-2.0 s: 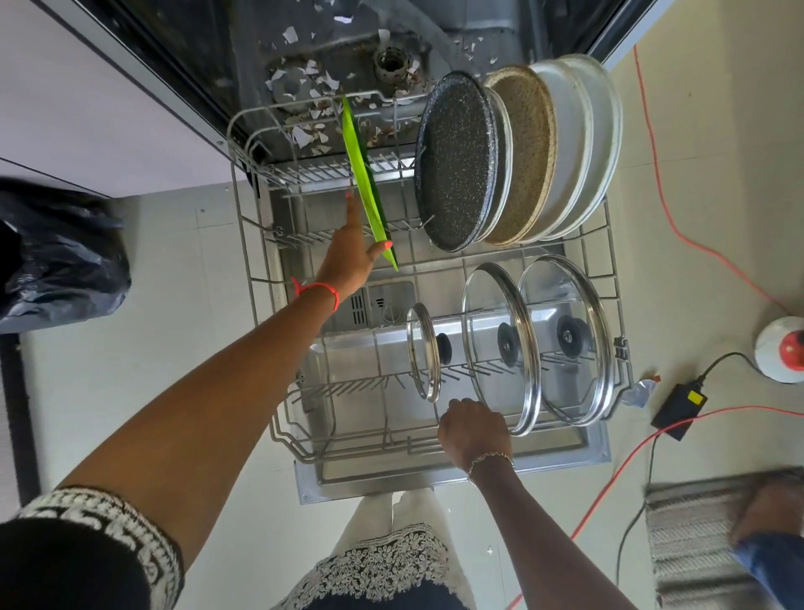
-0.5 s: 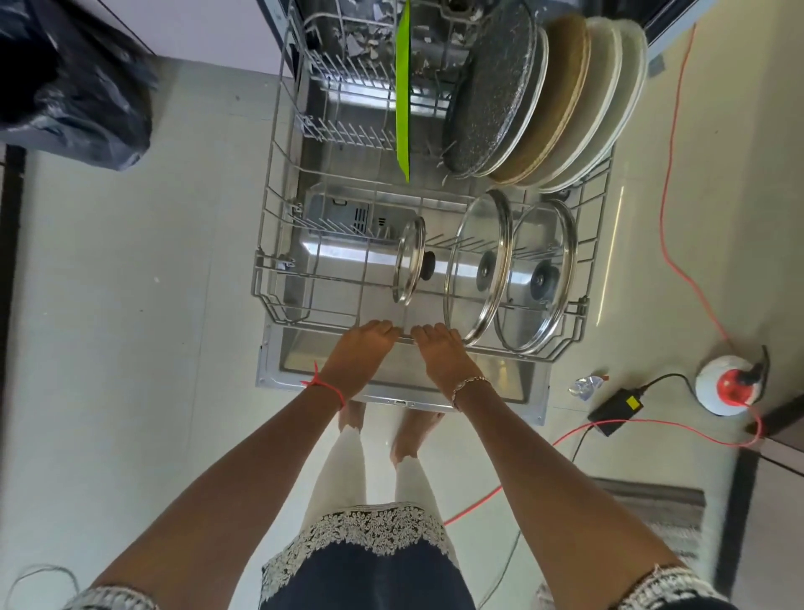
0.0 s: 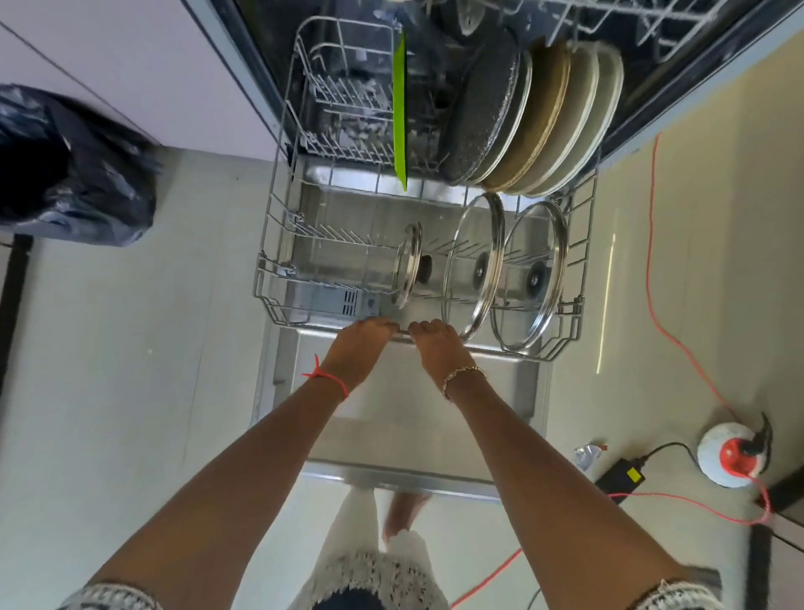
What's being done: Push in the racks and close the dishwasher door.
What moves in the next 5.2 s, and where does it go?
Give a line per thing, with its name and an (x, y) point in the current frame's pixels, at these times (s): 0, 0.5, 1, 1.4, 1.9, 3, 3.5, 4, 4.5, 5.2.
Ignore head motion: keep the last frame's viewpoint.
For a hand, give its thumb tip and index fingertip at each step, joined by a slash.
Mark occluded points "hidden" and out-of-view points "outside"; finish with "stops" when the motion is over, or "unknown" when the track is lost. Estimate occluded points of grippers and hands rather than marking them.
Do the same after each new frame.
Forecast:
lower dishwasher wire rack: (430, 201) (437, 135) (441, 107) (446, 105) (442, 108) (449, 109) stops
steel dishwasher door: (408, 346) (408, 346) (408, 346) (408, 346) (408, 346) (408, 346) (408, 346) (410, 374) (411, 374) (411, 362)
left hand: (376, 328)/(397, 314) (400, 203)/(407, 204) (410, 132)/(417, 135) (415, 95)/(418, 97) (420, 121)/(422, 101) (391, 397)/(381, 342) (368, 520)/(362, 473) (359, 491)/(363, 472) (352, 487)/(353, 486) (326, 546)/(326, 535)
right hand: (429, 335)/(412, 317) (445, 205)/(436, 203) (457, 129)/(450, 126) (459, 93)/(450, 93) (454, 101)/(449, 99) (406, 385)/(428, 336) (395, 503)/(409, 467) (410, 491)/(415, 486) (413, 498)/(418, 493) (443, 557)/(441, 542)

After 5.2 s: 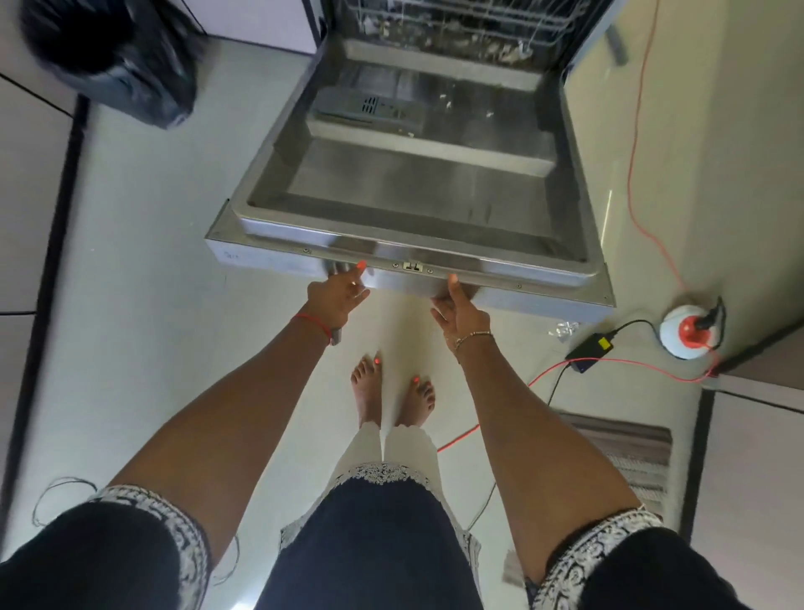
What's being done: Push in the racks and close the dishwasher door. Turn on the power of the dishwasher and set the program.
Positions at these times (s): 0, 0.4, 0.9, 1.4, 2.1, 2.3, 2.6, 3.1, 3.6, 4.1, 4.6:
steel dishwasher door: (425, 176) (436, 122) (465, 23) outside outside outside outside outside outside outside outside
right hand: (446, 281)/(443, 293) (481, 171)/(486, 211) outside/(566, 28) outside outside outside outside outside outside outside unknown

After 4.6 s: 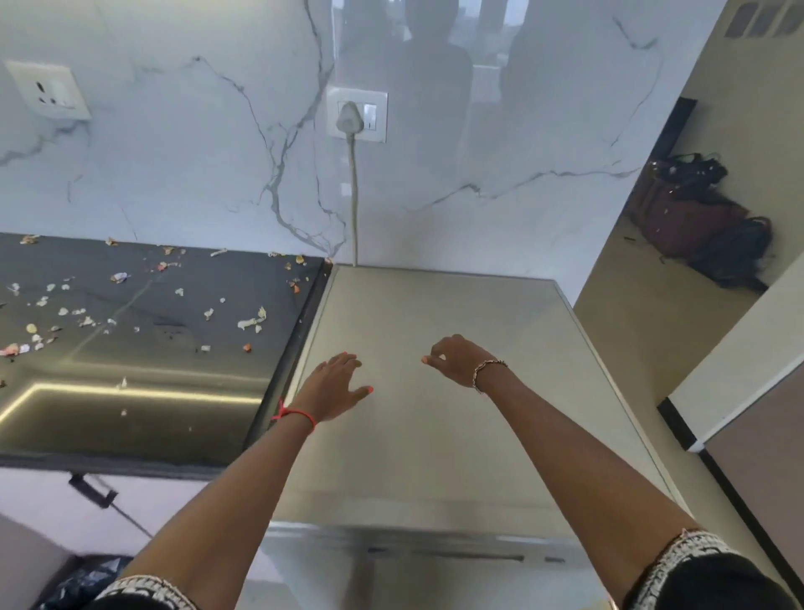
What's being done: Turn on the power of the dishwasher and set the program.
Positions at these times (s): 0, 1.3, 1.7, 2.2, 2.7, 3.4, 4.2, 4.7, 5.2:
left hand: (371, 383)/(360, 356) (363, 282)/(357, 276) (364, 283)/(358, 278) (355, 280)/(349, 262) (346, 341)/(337, 312) (285, 553)/(284, 502) (293, 538)/(268, 530) (295, 530)/(269, 532) (295, 530)/(268, 527)
right hand: (425, 355)/(439, 365) (359, 155)/(366, 112) (355, 163)/(368, 116) (377, 232)/(391, 202) (380, 318)/(392, 285) (364, 567)/(365, 539) (306, 561)/(304, 532) (314, 548)/(305, 531) (318, 551)/(303, 537)

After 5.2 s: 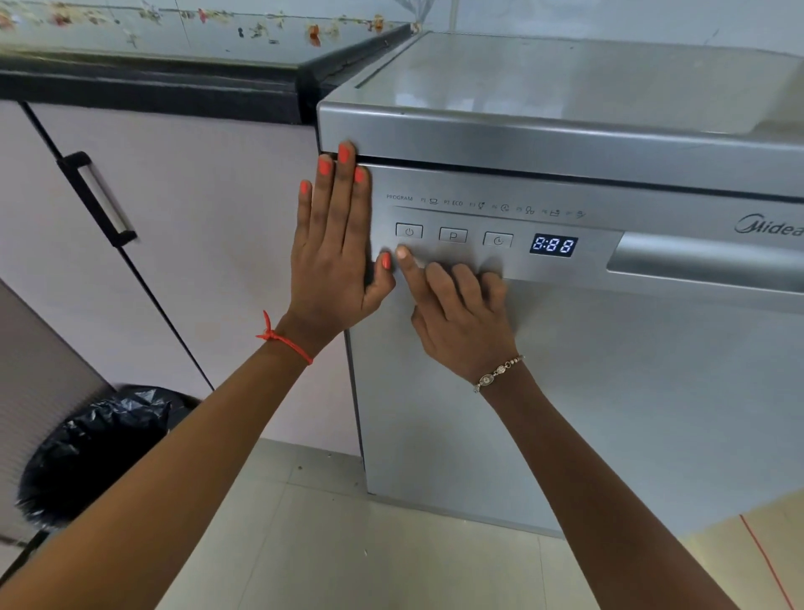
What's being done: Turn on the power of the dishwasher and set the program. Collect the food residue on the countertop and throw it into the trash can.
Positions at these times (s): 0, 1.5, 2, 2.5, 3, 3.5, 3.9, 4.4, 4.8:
handful of food scraps and peels: (321, 23) (321, 23) (321, 23) (321, 23) (321, 23) (321, 23) (321, 23) (279, 50) (245, 72)
left hand: (393, 235)/(360, 158) (391, 240)/(356, 163) (346, 257)/(350, 152) (264, 85)/(266, 70) outside (63, 7)/outside (107, 18)/(117, 13) outside/(144, 17) outside/(143, 13)
right hand: (424, 291)/(406, 248) (420, 301)/(405, 257) (432, 303)/(422, 272) (333, 23)/(362, 103) outside outside outside/(222, 15) (283, 15)/(329, 21) outside/(271, 3)

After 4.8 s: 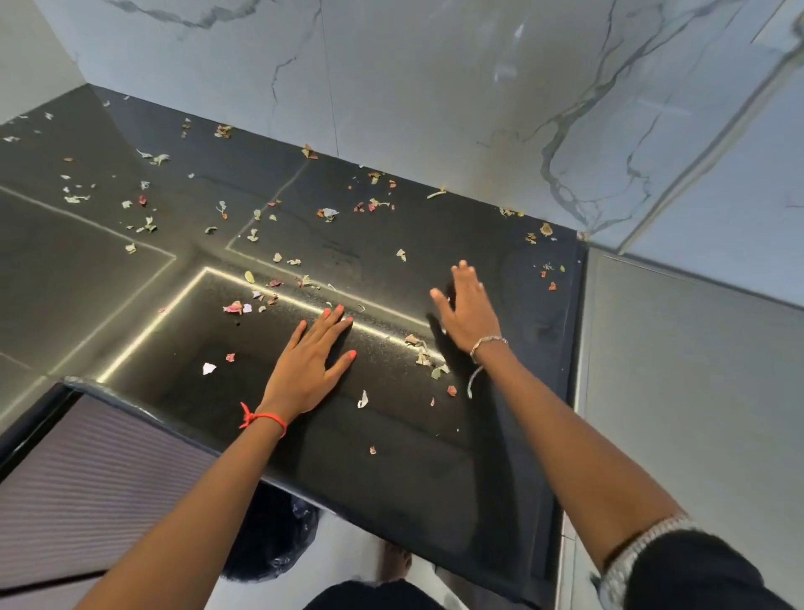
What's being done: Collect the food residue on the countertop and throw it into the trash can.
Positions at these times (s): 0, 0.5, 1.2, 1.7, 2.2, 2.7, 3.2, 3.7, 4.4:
handful of food scraps and peels: (425, 355) (411, 370) (377, 356) (355, 420) (384, 442) (348, 414) (309, 385) (313, 393) (339, 413)
left hand: (353, 351)/(350, 313) (352, 351)/(349, 313) (336, 341)/(345, 311) (335, 342)/(344, 312) (338, 342)/(346, 316) (332, 367)/(363, 363) (316, 362)/(304, 372) (321, 372)/(307, 382) (345, 392)/(345, 396)
right hand: (434, 290)/(454, 267) (407, 351)/(394, 339) (382, 341)/(409, 317) (340, 423)/(338, 386) (398, 461)/(377, 436) (356, 383)/(332, 354) (355, 441)/(362, 417) (401, 511)/(391, 485) (381, 419)/(382, 391)

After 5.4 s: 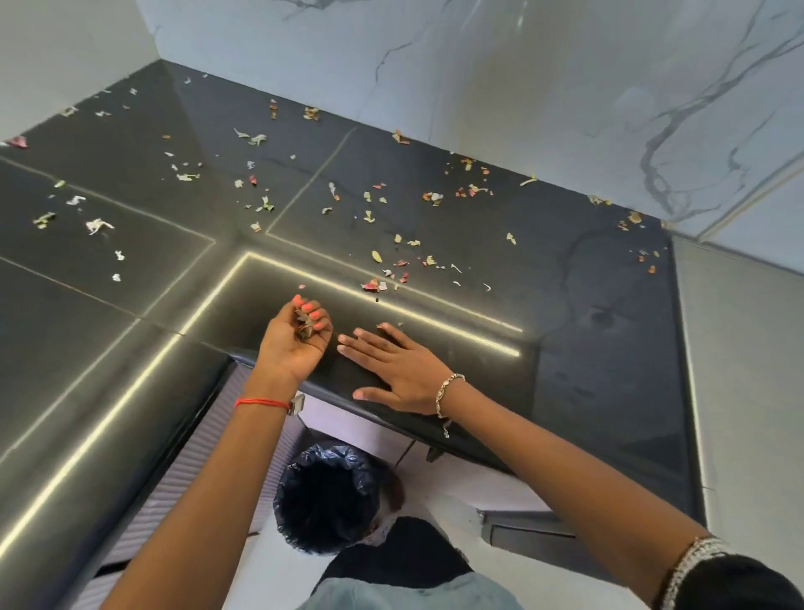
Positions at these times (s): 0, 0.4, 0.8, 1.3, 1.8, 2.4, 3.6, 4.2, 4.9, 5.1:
handful of food scraps and peels: (305, 325) (272, 297) (260, 277) (285, 265) (312, 258) (344, 255) (398, 227) (346, 231) (325, 269) (326, 274)
left hand: (307, 293)/(301, 307) (273, 272)/(268, 278) (259, 256)/(252, 259) (283, 247)/(282, 246) (309, 240)/(309, 238) (342, 236)/(345, 234) (400, 211)/(407, 204) (348, 210)/(351, 208) (325, 249)/(328, 243) (325, 254)/(328, 250)
right hand: (354, 386)/(342, 339) (310, 330)/(302, 290) (333, 282)/(353, 248) (354, 323)/(344, 284) (378, 252)/(406, 223) (440, 301)/(412, 284) (465, 239)/(490, 223) (382, 284)/(376, 260) (354, 294)/(377, 260) (369, 300)/(359, 273)

